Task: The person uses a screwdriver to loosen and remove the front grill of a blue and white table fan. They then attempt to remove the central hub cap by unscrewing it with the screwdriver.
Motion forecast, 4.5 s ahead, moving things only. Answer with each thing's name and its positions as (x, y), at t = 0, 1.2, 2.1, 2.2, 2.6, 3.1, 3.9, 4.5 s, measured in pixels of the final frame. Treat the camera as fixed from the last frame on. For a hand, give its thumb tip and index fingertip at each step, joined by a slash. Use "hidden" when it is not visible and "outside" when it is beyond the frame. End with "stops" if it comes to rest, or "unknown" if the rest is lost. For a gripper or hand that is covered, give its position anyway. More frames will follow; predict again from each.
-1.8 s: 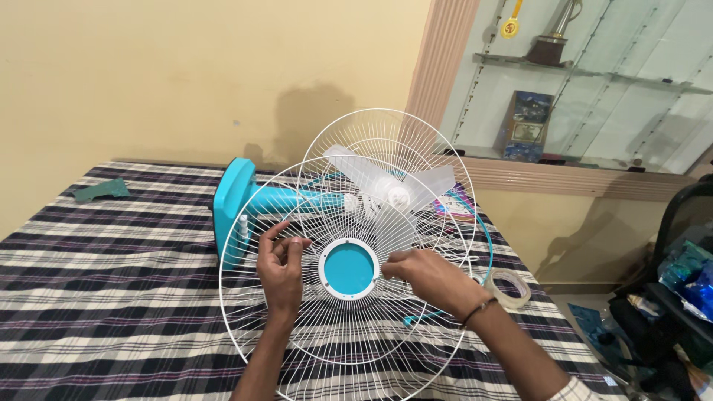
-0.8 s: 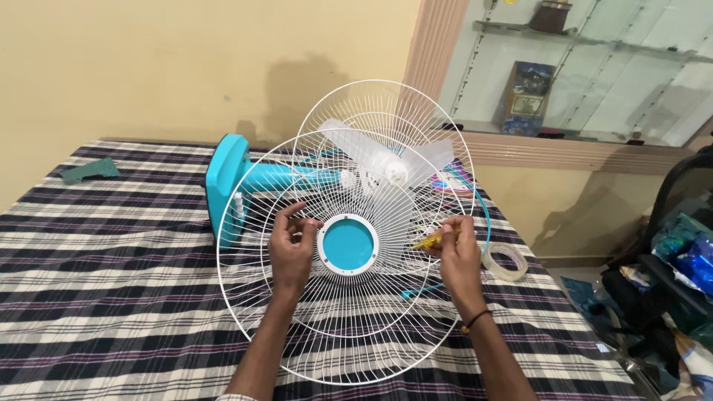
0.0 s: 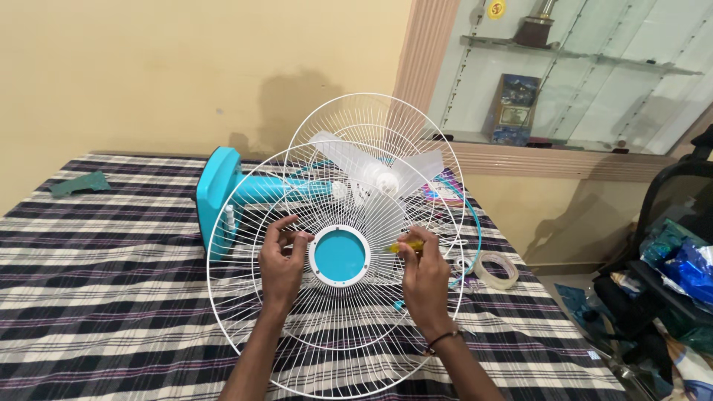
yellow screwdriver: (405, 246) (386, 257) (370, 253) (381, 251) (380, 255) (389, 256) (403, 256) (397, 259)
right hand: (403, 244)/(408, 230) (385, 254)/(387, 248) (374, 258)/(371, 250) (372, 255)/(377, 249) (375, 248)/(389, 247) (383, 262)/(375, 258) (401, 248)/(404, 250) (394, 250)/(400, 253)

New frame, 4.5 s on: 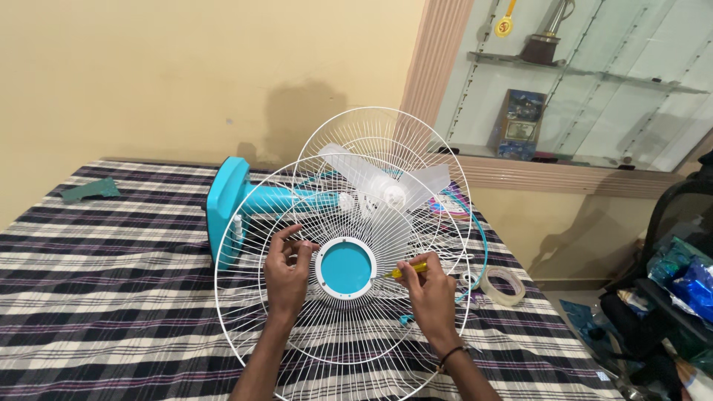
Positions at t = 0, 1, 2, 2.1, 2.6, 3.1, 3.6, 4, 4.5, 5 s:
yellow screwdriver: (404, 271) hidden (418, 258) (431, 251) (407, 259) (404, 262) (401, 263) (392, 267) (390, 266) (406, 263)
right hand: (401, 262)/(407, 265) (376, 271)/(373, 266) (418, 248)/(420, 240) (437, 236)/(436, 237) (406, 253)/(409, 253) (399, 257)/(405, 259) (397, 258)/(402, 260) (376, 269)/(389, 271) (378, 270)/(383, 266) (404, 257)/(407, 257)

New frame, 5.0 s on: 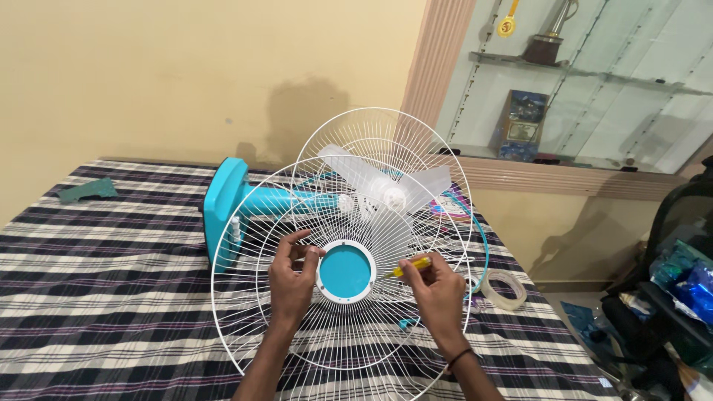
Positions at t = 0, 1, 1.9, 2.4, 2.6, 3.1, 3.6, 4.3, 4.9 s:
yellow screwdriver: (407, 268) (392, 269) (438, 248) (410, 266) (405, 267) (405, 267) (397, 267) (402, 278) (425, 256)
right hand: (405, 263)/(407, 262) (383, 276)/(385, 267) (445, 240)/(443, 240) (407, 257)/(413, 263) (402, 259)/(408, 263) (400, 261)/(407, 264) (387, 269)/(393, 264) (402, 288)/(386, 288) (433, 247)/(427, 252)

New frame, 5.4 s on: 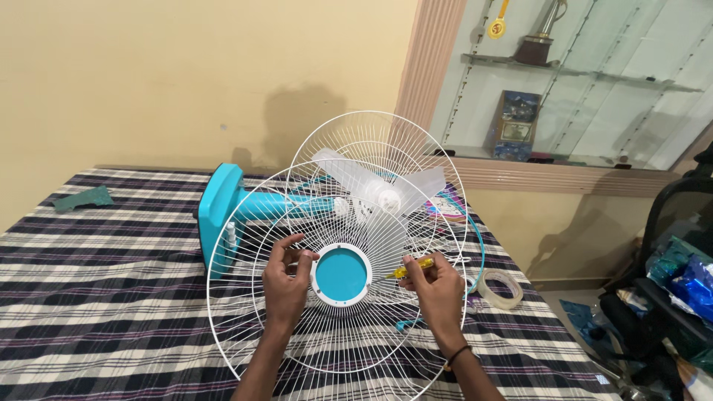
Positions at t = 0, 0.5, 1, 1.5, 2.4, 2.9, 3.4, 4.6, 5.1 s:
yellow screwdriver: (409, 268) (402, 272) (396, 274) (392, 279) (406, 277) (412, 274) (410, 278) (467, 309) (443, 313)
left hand: (307, 254)/(301, 237) (308, 254)/(302, 237) (343, 277)/(340, 254) (364, 331)/(359, 262) (346, 315)/(336, 247) (357, 311)/(332, 246) (338, 261)/(320, 236) (369, 293)/(340, 246) (346, 273)/(325, 241)
right hand: (407, 259)/(411, 268) (400, 263)/(405, 269) (387, 271)/(394, 272) (384, 283)/(384, 275) (410, 271)/(407, 271) (420, 267)/(416, 267) (409, 274)/(409, 268) (474, 318)/(481, 320) (449, 320)/(458, 323)

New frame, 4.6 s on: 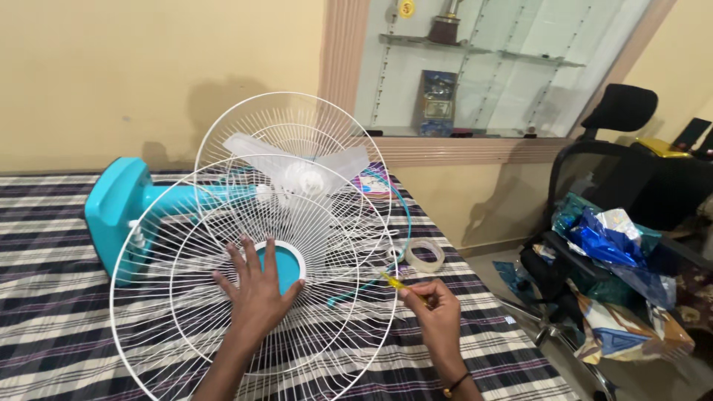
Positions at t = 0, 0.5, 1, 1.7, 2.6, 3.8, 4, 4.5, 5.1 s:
white wire front fan grill with blue hub cap: (271, 273) (272, 282) (279, 281) (279, 281) (284, 297) (278, 257) stops
yellow screwdriver: (398, 285) (374, 292) (385, 284) (410, 309) (420, 325) stops
left hand: (303, 284)/(267, 240) (275, 266)/(249, 236) (343, 254)/(342, 235) (330, 248)/(330, 234) (296, 235)/(292, 223) (289, 322)/(249, 248) (296, 307)/(249, 243) (292, 270)/(254, 229) (269, 270)/(242, 224)
right hand: (404, 292)/(411, 293) (380, 298)/(389, 300) (392, 292)/(399, 296) (418, 313)/(426, 320) (324, 305)/(332, 289) (310, 276)/(325, 255) (310, 274)/(325, 254) (308, 275)/(321, 255) (310, 269)/(312, 254)

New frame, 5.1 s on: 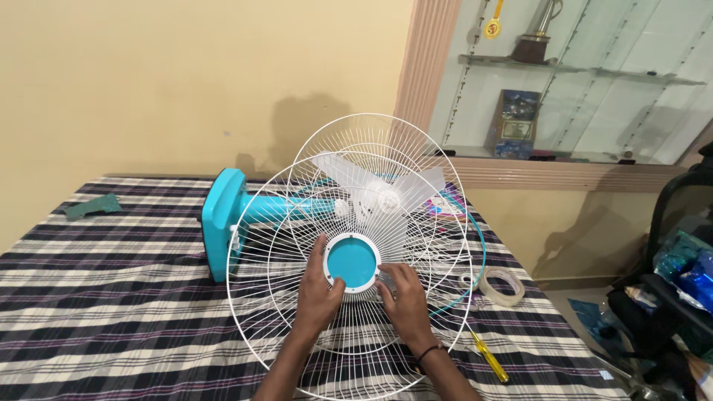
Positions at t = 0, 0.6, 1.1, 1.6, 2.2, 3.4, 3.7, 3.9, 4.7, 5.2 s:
left hand: (339, 279)/(319, 234) (334, 280)/(318, 234) (329, 273)/(318, 235) (320, 265)/(317, 239) (322, 263)/(320, 241) (323, 265)/(318, 241) (322, 264)/(318, 241) (323, 265)/(319, 242) (321, 272)/(323, 243) (344, 273)/(337, 248)
right hand: (377, 283)/(380, 268) (376, 286)/(379, 264) (374, 285)/(380, 265) (374, 285)/(376, 273) (370, 282)/(376, 275) (381, 279)/(379, 273) (379, 278)/(381, 273) (379, 277)/(381, 271) (426, 304)/(424, 299) (453, 331)/(452, 326)

